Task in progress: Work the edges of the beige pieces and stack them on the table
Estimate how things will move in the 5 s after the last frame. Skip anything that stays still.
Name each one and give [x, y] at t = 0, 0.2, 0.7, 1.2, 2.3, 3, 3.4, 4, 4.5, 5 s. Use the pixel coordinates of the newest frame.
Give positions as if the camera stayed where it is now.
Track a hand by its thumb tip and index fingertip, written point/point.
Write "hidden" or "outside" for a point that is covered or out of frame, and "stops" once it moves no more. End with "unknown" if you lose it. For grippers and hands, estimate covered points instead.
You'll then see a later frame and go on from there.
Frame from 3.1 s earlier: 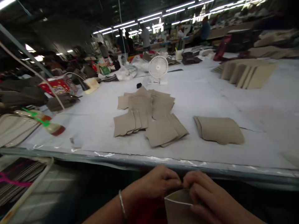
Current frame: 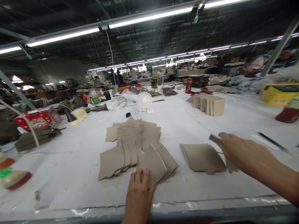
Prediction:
beige leather piece: [224, 154] [199, 155] [201, 156] stops
beige leather piece: [151, 166] [149, 168] [179, 206] outside outside outside outside outside outside outside
left hand: [148, 185]/[148, 170] [150, 186]/[152, 177] [165, 190]/[170, 183] outside outside outside outside outside outside outside
right hand: [217, 142]/[215, 145] [192, 145]/[194, 145] [177, 194]/[180, 199] outside outside outside outside outside outside outside

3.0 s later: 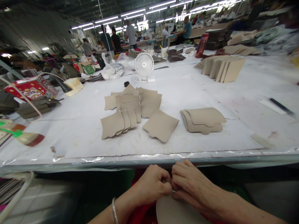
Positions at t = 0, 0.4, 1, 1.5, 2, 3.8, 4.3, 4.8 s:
beige leather piece: [178, 211] [177, 209] [181, 213] [182, 214] [185, 216] hidden [221, 116] [211, 113]
beige leather piece: [161, 126] [161, 126] [161, 126] [161, 126] [161, 126] [161, 126] [161, 125] [158, 133]
left hand: [168, 190]/[168, 192] [170, 185]/[173, 190] [165, 198]/[169, 202] [170, 199]/[173, 200] [175, 195]/[178, 203] unknown
right hand: [177, 191]/[178, 194] [184, 211]/[193, 221] [182, 192]/[175, 195] [180, 193]/[181, 201] [179, 194]/[188, 203] unknown

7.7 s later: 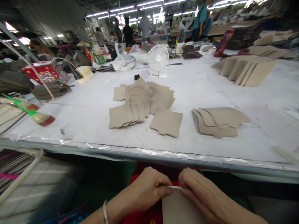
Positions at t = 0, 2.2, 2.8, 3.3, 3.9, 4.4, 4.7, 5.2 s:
beige leather piece: [181, 207] [266, 100] [241, 114] stops
beige leather piece: [166, 123] [169, 124] [181, 152] [194, 181] [195, 190] [188, 201] [188, 204] [189, 205]
left hand: [170, 194]/[173, 202] [165, 136]/[164, 124] unknown
right hand: [185, 186]/[185, 196] [280, 101]/[265, 102] [193, 139]/[187, 135] [202, 169]/[203, 177] [201, 169]/[202, 178] [199, 184]/[190, 185] [197, 183]/[193, 191] [187, 182]/[190, 187]

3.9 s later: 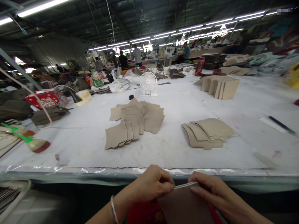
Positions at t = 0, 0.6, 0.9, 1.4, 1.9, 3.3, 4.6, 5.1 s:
beige leather piece: [185, 205] [179, 219] [180, 223] outside outside outside hidden [214, 124]
left hand: [171, 188]/[173, 194] [175, 199]/[177, 202] [174, 203]/[177, 205] [172, 200]/[175, 204] [180, 209]/[177, 214] outside [162, 143]/[161, 137] [154, 130]/[156, 130]
right hand: [190, 182]/[193, 193] [190, 200]/[183, 203] [189, 199]/[186, 208] [182, 200]/[183, 205] [198, 220]/outside [186, 223]/outside unknown

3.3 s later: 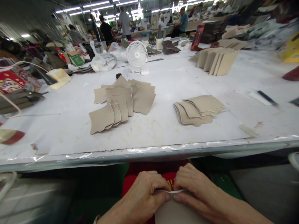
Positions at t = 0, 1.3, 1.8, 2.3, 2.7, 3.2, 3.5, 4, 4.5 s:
beige leather piece: [178, 210] hidden [208, 100] [210, 100] stops
beige leather piece: [144, 102] [144, 102] [143, 101] [167, 135] [169, 174] [162, 191] [162, 193] [166, 198] [168, 200]
left hand: [168, 197]/[172, 205] [152, 122]/[151, 116] [145, 111]/[148, 111] [160, 131]/[168, 125] [163, 161]/[163, 165] [166, 173]/[162, 174] [160, 176]/[162, 178] [171, 179]/[167, 183] [161, 196]/[161, 198]

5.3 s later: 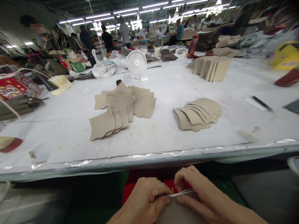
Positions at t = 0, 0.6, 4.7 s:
beige leather piece: [178, 212] [186, 211] [217, 104]
beige leather piece: [102, 125] [102, 125] [171, 174]
left hand: [171, 200]/[175, 209] [175, 201]/[176, 205] [157, 169]/[160, 158]
right hand: [182, 192]/[180, 195] [186, 192]/[196, 204] [178, 161]/[177, 165]

